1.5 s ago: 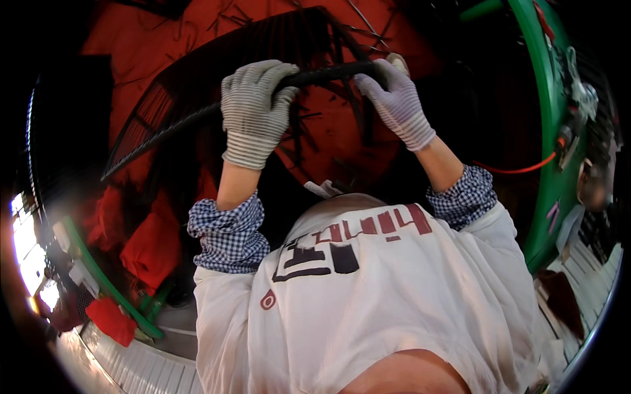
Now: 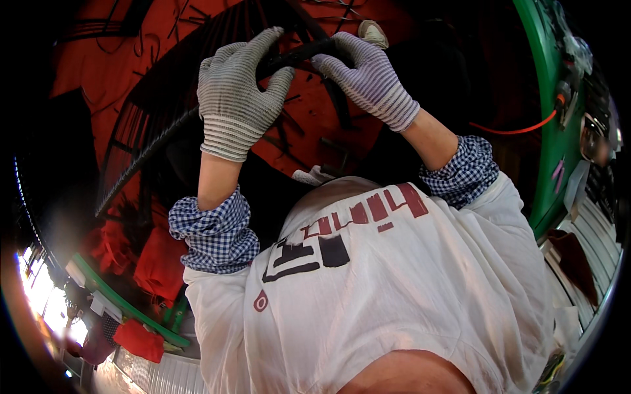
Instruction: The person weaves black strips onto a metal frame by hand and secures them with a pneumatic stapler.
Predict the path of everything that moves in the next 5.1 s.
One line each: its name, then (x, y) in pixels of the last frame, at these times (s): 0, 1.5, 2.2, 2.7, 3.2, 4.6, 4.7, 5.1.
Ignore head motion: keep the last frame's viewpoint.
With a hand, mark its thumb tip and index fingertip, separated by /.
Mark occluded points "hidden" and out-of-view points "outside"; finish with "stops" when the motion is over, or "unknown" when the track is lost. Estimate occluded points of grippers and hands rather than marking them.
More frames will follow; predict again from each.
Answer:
black metal frame: (202, 84) (190, 85) (184, 104) (184, 108) (175, 105) (197, 86) stops
left hand: (287, 70)/(281, 42) (261, 53)/(289, 36) (237, 53)/(260, 41) (240, 54)/(258, 50) (233, 40)/(248, 30) (269, 68)/(258, 53) (269, 68)/(260, 53) (277, 67)/(266, 52)
right hand: (313, 63)/(320, 56) (301, 68)/(310, 28) (289, 72)/(283, 50) (293, 72)/(278, 56) (290, 68)/(281, 51) (305, 58)/(313, 25) stops

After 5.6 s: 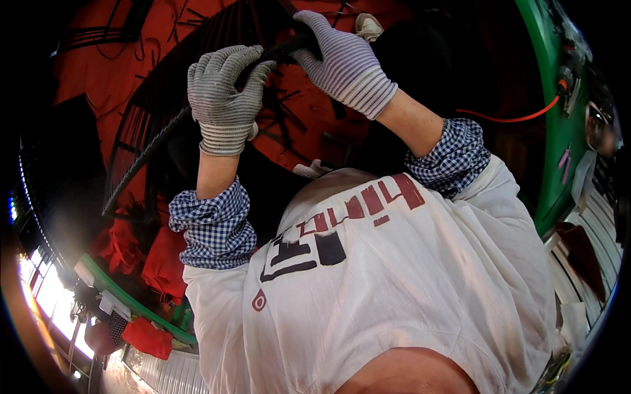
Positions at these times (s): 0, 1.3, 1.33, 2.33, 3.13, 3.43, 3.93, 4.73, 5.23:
black metal frame: (192, 89) (222, 70) (231, 66) (284, 27) (213, 59) (213, 59) (213, 59) (213, 59) (195, 85)
long black weaving strip: hidden hidden hidden hidden hidden (274, 71) (206, 84) outside (300, 12)
left hand: (267, 64)/(257, 52) (268, 66)/(266, 55) (267, 66)/(265, 55) (252, 77)/(236, 71) outside outside unknown
right hand: (297, 54)/(302, 21) outside outside (390, 64)/(391, 64) outside (282, 106)/(280, 104) (294, 135)/(288, 130) outside (299, 34)/(308, 31)

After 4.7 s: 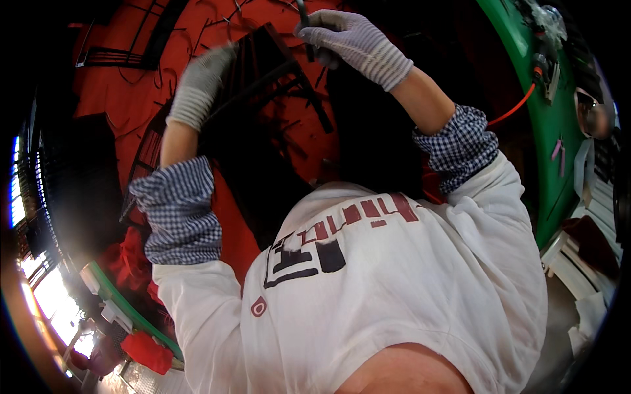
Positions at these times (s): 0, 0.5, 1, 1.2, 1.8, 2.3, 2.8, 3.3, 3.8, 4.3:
black metal frame: (212, 103) (218, 135) (224, 139) (228, 137) (227, 138) (228, 131) (227, 134) stops
long black weaving strip: (306, 25) (296, 69) (296, 82) (292, 79) (295, 89) stops
left hand: (224, 48)/(226, 49) (272, 134)/(274, 118) (291, 108)/(290, 99) (300, 102)/(294, 97) (301, 102)/(298, 99) (300, 105)/(296, 105) (298, 105)/(293, 107) (300, 105)/(295, 106) stops
right hand: (303, 35)/(300, 37) (297, 89)/(305, 85) (298, 94)/(304, 90) (294, 90)/(299, 83) (395, 33)/(388, 32) (541, 89)/(543, 86) (542, 94)/(544, 93) (542, 93)/(543, 92) (541, 96)/(541, 94) (425, 61)/(421, 57)

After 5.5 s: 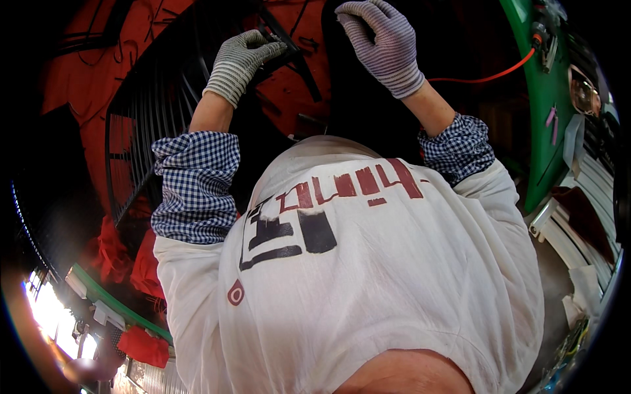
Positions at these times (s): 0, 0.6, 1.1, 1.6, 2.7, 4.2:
black metal frame: (187, 89) (188, 89) (188, 89) (188, 89) (186, 79) (177, 105)
gray pneumatic stapler: (543, 34) (543, 34) (543, 34) (543, 34) (540, 19) (547, 65)

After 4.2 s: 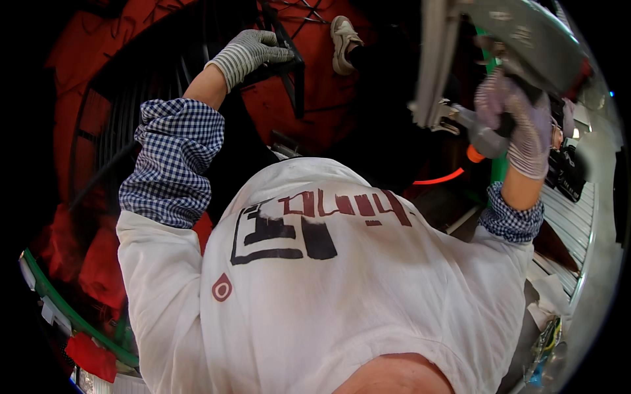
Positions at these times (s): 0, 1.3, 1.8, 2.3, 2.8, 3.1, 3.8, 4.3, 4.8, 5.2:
gray pneumatic stapler: (488, 59) (341, 61) (342, 58) (341, 58) (340, 58) (340, 58) (342, 58) stops
right hand: (505, 90)/(490, 69) (350, 68)/(356, 68) (351, 61)/(368, 72) (349, 59)/(371, 73) (348, 61)/(369, 74) (347, 58)/(365, 72) (344, 62)/(364, 74) (344, 60)/(360, 70) (344, 59)/(365, 72) (342, 63)/(353, 59)

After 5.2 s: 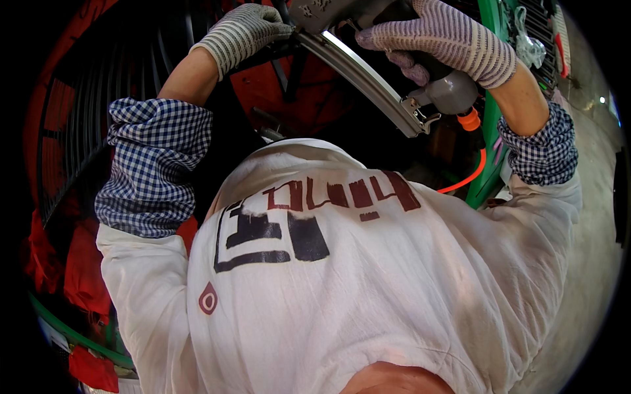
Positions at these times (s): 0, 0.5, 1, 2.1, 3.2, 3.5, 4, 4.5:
black metal frame: (143, 74) (145, 72) (176, 59) (164, 54) (162, 54) (165, 54) (166, 51) (139, 54)
long black weaving strip: hidden hidden hidden (314, 143) (317, 142) (301, 68) (346, 29) (303, 9)
gray pneumatic stapler: (373, 39) (377, 43) (508, 73) (497, 136) stops
left hand: (277, 29)/(271, 27) (284, 32)/(272, 31) (278, 54)/(281, 32) (265, 55)/(278, 27) (264, 51)/(277, 26) (271, 52)/(283, 25) (293, 33)/(287, 27) (274, 17)/(265, 16)
right hand: (360, 43)/(367, 37) (367, 44)/(389, 60) (515, 75)/(514, 75) (292, 66)/(315, 37) (284, 72)/(282, 70) (313, 57)/(305, 79) unknown

